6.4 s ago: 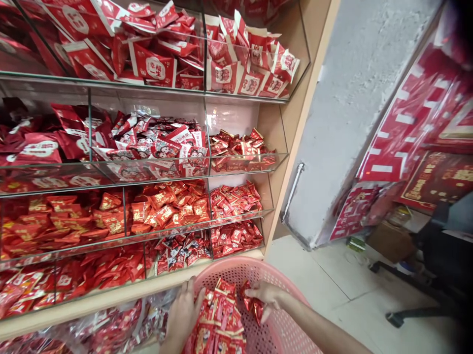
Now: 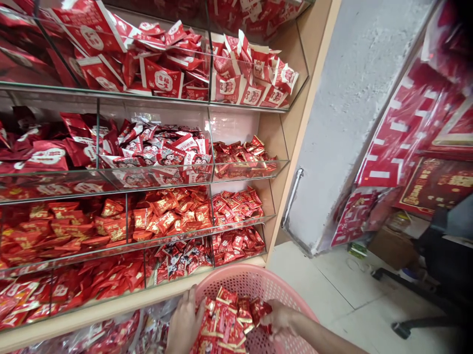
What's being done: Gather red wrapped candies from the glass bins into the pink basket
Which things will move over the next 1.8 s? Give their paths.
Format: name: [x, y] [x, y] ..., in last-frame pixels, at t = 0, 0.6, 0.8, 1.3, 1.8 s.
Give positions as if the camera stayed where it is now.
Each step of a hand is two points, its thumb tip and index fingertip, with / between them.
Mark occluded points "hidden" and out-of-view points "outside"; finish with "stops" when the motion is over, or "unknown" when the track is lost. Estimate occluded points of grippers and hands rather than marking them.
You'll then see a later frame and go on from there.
right hand: [258, 326]/[261, 316] [268, 320]/[265, 308] [258, 313]/[254, 306] [258, 315]/[260, 319] [254, 311]/[256, 318]

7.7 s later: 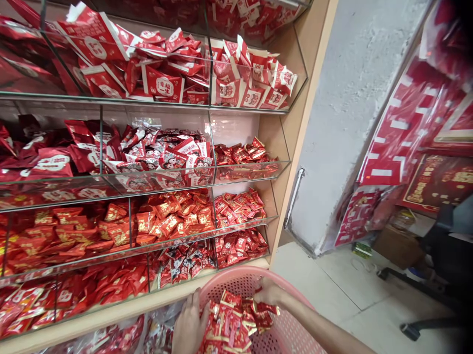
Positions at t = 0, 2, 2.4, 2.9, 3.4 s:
handful of red and gold wrapped candies: [265, 306] [253, 293] [253, 297] [254, 303] [250, 303]
right hand: [258, 303]/[254, 300] [253, 280]/[254, 282] [261, 285]/[258, 286] [259, 304]/[254, 292] [264, 333]/[253, 297]

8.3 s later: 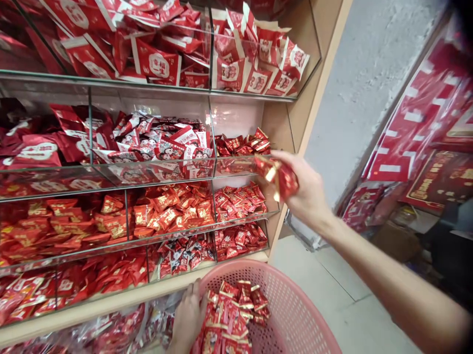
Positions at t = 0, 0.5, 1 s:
handful of red and gold wrapped candies: [276, 177] [273, 270] [275, 312]
right hand: [274, 177]/[271, 151] [268, 272]/[263, 251] [284, 314]/[272, 300]

